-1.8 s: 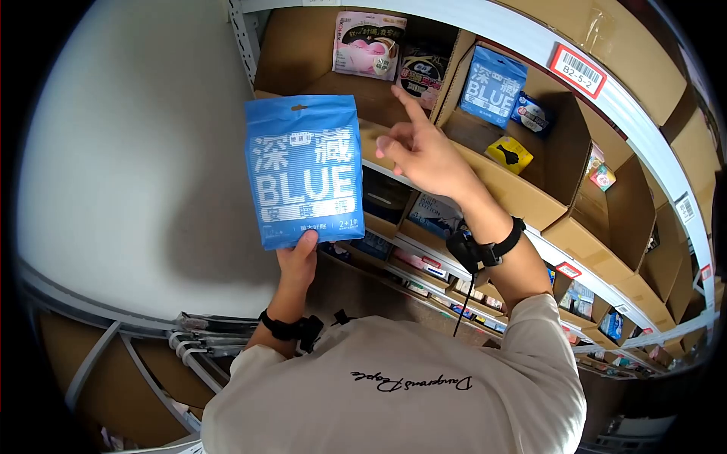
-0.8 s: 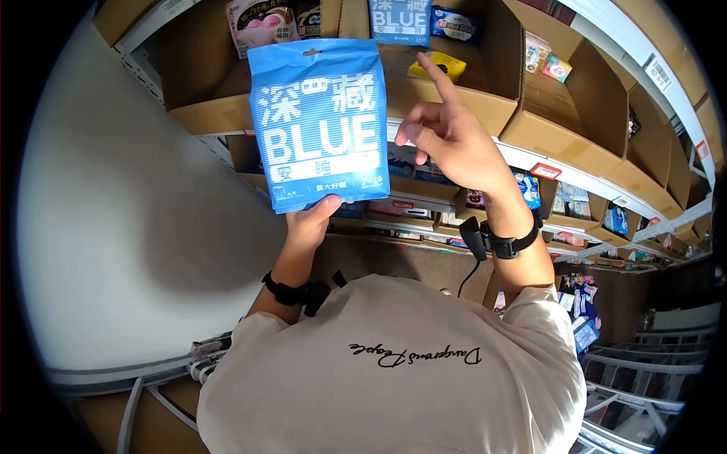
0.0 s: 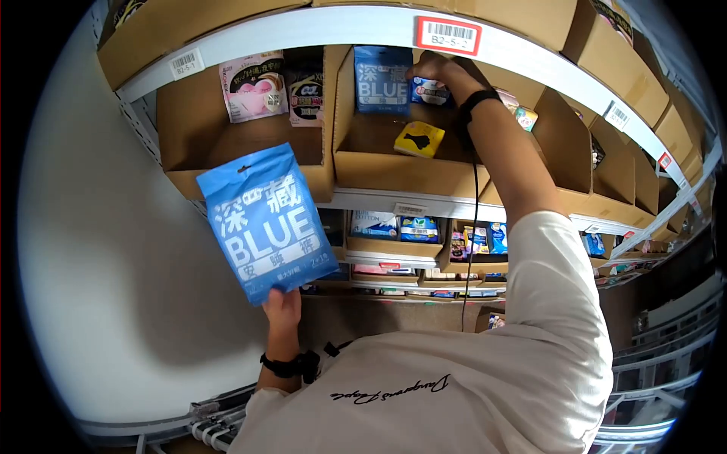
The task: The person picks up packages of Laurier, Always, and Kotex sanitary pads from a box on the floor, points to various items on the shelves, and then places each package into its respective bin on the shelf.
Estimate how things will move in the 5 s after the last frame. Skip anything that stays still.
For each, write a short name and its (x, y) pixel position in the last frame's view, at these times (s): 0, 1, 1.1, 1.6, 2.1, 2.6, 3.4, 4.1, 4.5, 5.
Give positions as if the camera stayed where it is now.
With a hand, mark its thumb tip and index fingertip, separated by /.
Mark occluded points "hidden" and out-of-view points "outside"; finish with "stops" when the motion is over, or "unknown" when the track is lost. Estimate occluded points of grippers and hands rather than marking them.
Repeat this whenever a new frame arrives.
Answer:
blue BLUE pad pouch: (267, 225) (300, 230) (314, 236) (429, 299) (446, 301) (429, 298) (429, 298) (427, 289) (430, 293) (370, 221)
blue BLUE pad pouch: (382, 79) (419, 80) (444, 106) (461, 218) (467, 233) (473, 232) (472, 241) (432, 214) (463, 231) (435, 103)
left hand: (276, 295)/(268, 255) (257, 272)/(282, 236) (279, 276)/(299, 242) (375, 275)/(400, 253) (386, 262)/(415, 247) (390, 250)/(416, 235) (373, 260)/(404, 240) (359, 248)/(396, 234) (369, 253)/(396, 238) (341, 234)/(349, 212)
right hand: (403, 74)/(417, 65) (459, 59)/(460, 56) (481, 63)/(475, 69) (501, 153)/(483, 160) (499, 201)/(496, 180) (467, 281)/(510, 213) (482, 284)/(521, 245) (490, 293)/(497, 282) (500, 210)/(491, 173) (450, 83)/(451, 80)

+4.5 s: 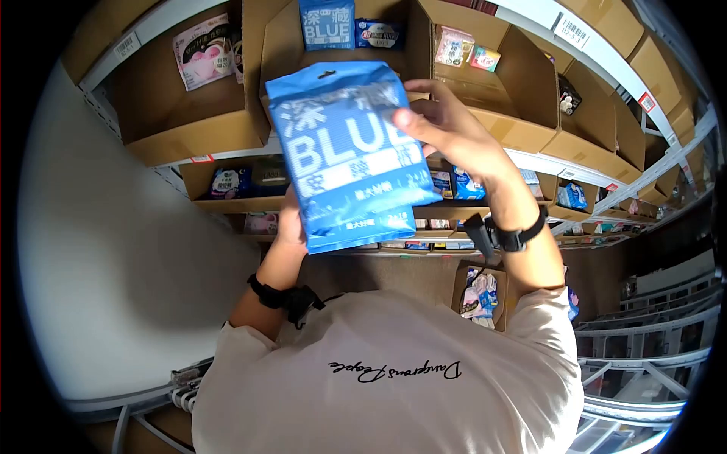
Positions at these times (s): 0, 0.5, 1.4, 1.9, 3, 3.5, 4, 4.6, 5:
blue BLUE pad pouch: (360, 229) (307, 162) (255, 210) (258, 192) (325, 80) (317, 50) (320, 61) (319, 44) (319, 44)
blue BLUE pad pouch: (350, 142) (346, 31) (325, 35) (300, 9) stops
large open-front cardboard bin: (352, 54) (352, 54) (352, 54) (352, 54) (352, 54) (323, 121) (325, 122) (324, 119) (337, 107)
left hand: (288, 187)/(321, 172) (265, 172)/(279, 152) (211, 215)/(229, 200) (211, 197)/(226, 176) (279, 82)/(285, 78) (311, 156)/(297, 142) (308, 150)/(295, 144) (292, 159)/(291, 129) (308, 138)/(307, 112)
right hand: (397, 116)/(410, 91) (369, 13)/(377, 13) (348, 19)/(350, 20) (333, 53)/(359, 45) (350, 68)/(346, 20) (323, 43)/(323, 30) (322, 36)/(334, 5) (374, 166)/(379, 114) (375, 131)/(390, 103)

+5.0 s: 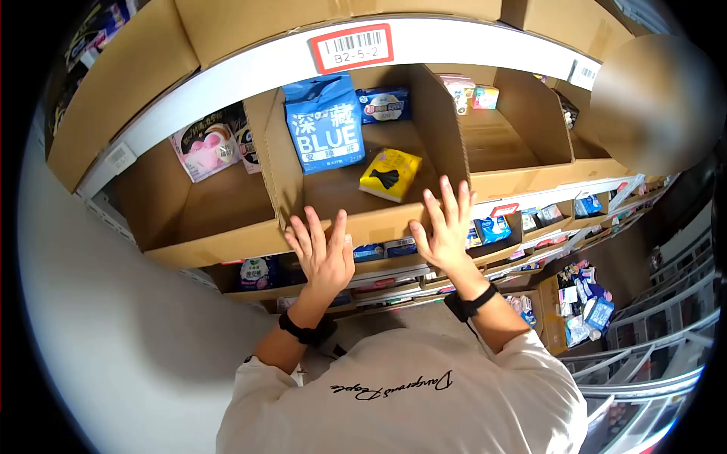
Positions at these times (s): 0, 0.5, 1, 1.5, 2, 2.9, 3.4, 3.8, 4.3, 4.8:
large open-front cardboard bin: (369, 199) (368, 169) (366, 161) stops
blue Always box with yellow label: hidden hidden hidden (528, 321) (528, 321) (565, 290) (502, 265) (250, 304) (226, 308) (252, 291)
left hand: (347, 236)/(341, 211) (363, 216)/(343, 187) (479, 255)/(479, 248) (559, 283)/(560, 283) (536, 300)/(536, 300) (535, 288)/(535, 284) (468, 324)/(461, 263) (276, 349)/(256, 299) (250, 332)/(224, 318) (272, 319)/(247, 296)
right hand: (413, 218)/(424, 189) (402, 192)/(416, 160) (471, 266)/(473, 260) (536, 318)/(534, 322) (527, 324)/(524, 336) (566, 296)/(561, 296) (538, 284)/(531, 245) (281, 331)/(282, 278) (272, 320)/(249, 263) (318, 304)/(295, 247)

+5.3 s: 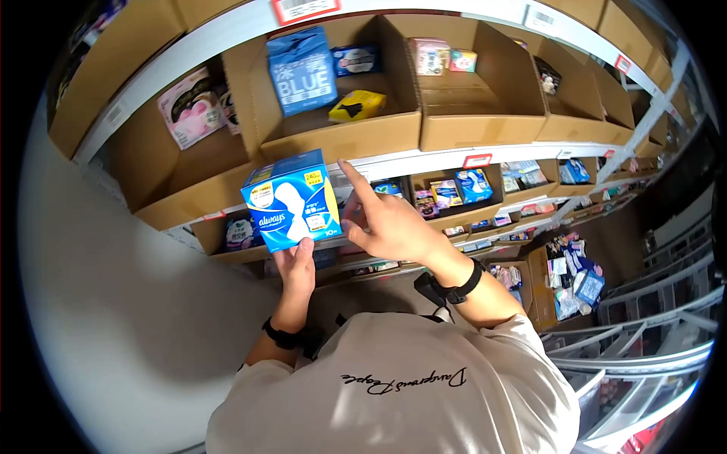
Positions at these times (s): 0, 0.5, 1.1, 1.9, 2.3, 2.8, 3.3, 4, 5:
blue Always box with yellow label: (292, 203) (345, 171) (487, 143) (526, 147) (568, 146) (598, 169) (584, 191) (576, 181) (601, 157)
blue Always box with green side: (574, 171) (574, 171) (574, 171) (574, 171) (574, 171) (574, 171) (574, 171) (581, 182) (606, 198)
left hand: (307, 238)/(280, 209) (358, 207)/(334, 173) (500, 175)/(481, 143) (530, 178)/(520, 144) (574, 169)/(567, 144) (603, 182)/(592, 163) (586, 197)/(574, 186) (579, 190)/(570, 179) (604, 171)/(591, 155)
right hand: (353, 225)/(348, 161) (415, 194)/(425, 136) (547, 169)/(558, 131) (585, 156)/(597, 127) (619, 155)/(631, 133) (630, 184)/(639, 171) (598, 202)/(604, 190) (585, 192)/(590, 187) (609, 205)/(632, 195)

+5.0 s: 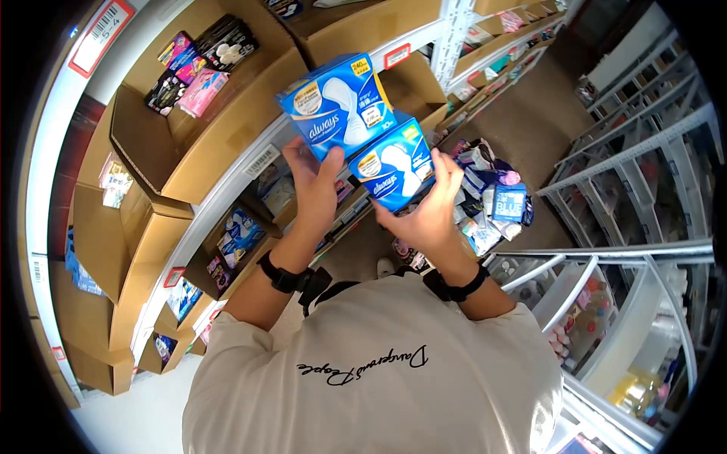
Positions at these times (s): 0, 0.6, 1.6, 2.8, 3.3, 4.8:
blue Always box with yellow label: (337, 107) (318, 109) (308, 131) (226, 219) (268, 223) (208, 335)
blue Always box with green side: (393, 166) (377, 188) (363, 197) (402, 92) stops
small open-front cardboard bin: (413, 93) (413, 93) (413, 93) (394, 122) (387, 109) (324, 175)
left hand: (333, 147)/(306, 126) (305, 159)/(298, 132) (309, 176)/(287, 154) (222, 258)/(212, 227) (268, 253)/(255, 228) (210, 355)/(208, 337)
right hand: (383, 198)/(438, 147) (373, 233)/(402, 179) (364, 215)/(404, 143) (418, 122)/(433, 105) (386, 121)/(404, 118) (245, 296)/(228, 276)

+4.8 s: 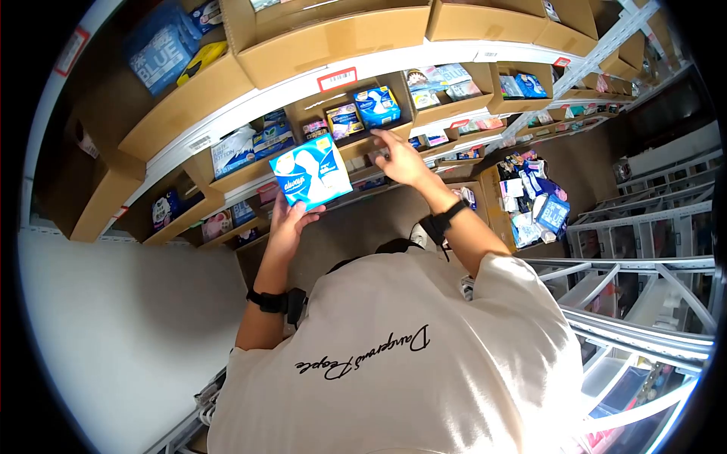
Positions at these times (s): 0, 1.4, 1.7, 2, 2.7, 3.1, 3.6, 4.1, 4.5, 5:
blue Always box with yellow label: (311, 174) (319, 114) (315, 109) (315, 139) (295, 145) (276, 165) (326, 179) (296, 137) (289, 170) (341, 135)
blue Always box with yellow label: (377, 107) (365, 162) (359, 176) (348, 222) (336, 221) (315, 223) (337, 233) (372, 153) (386, 139) (392, 136)
small open-front cardboard bin: (352, 120) (352, 120) (352, 120) (352, 120) (352, 120) (349, 127) (356, 133) (355, 116) (355, 116) (366, 131)
left hand: (300, 198)/(298, 181) (319, 147)/(304, 135) (320, 154)/(309, 134) (309, 193)/(305, 161) (295, 196)/(289, 167) (277, 203)/(275, 185) (316, 206)/(313, 191) (300, 167)/(291, 152) (290, 199)/(281, 181) (336, 164)/(327, 143)
right hand: (379, 154)/(374, 125) (361, 197)/(404, 136) (352, 216)/(397, 152) (365, 185)/(373, 121) (381, 207)/(358, 195) (376, 152)/(369, 138) (382, 168)/(381, 161) (375, 152)/(390, 116) (383, 132)/(391, 115) (386, 157)/(393, 163)

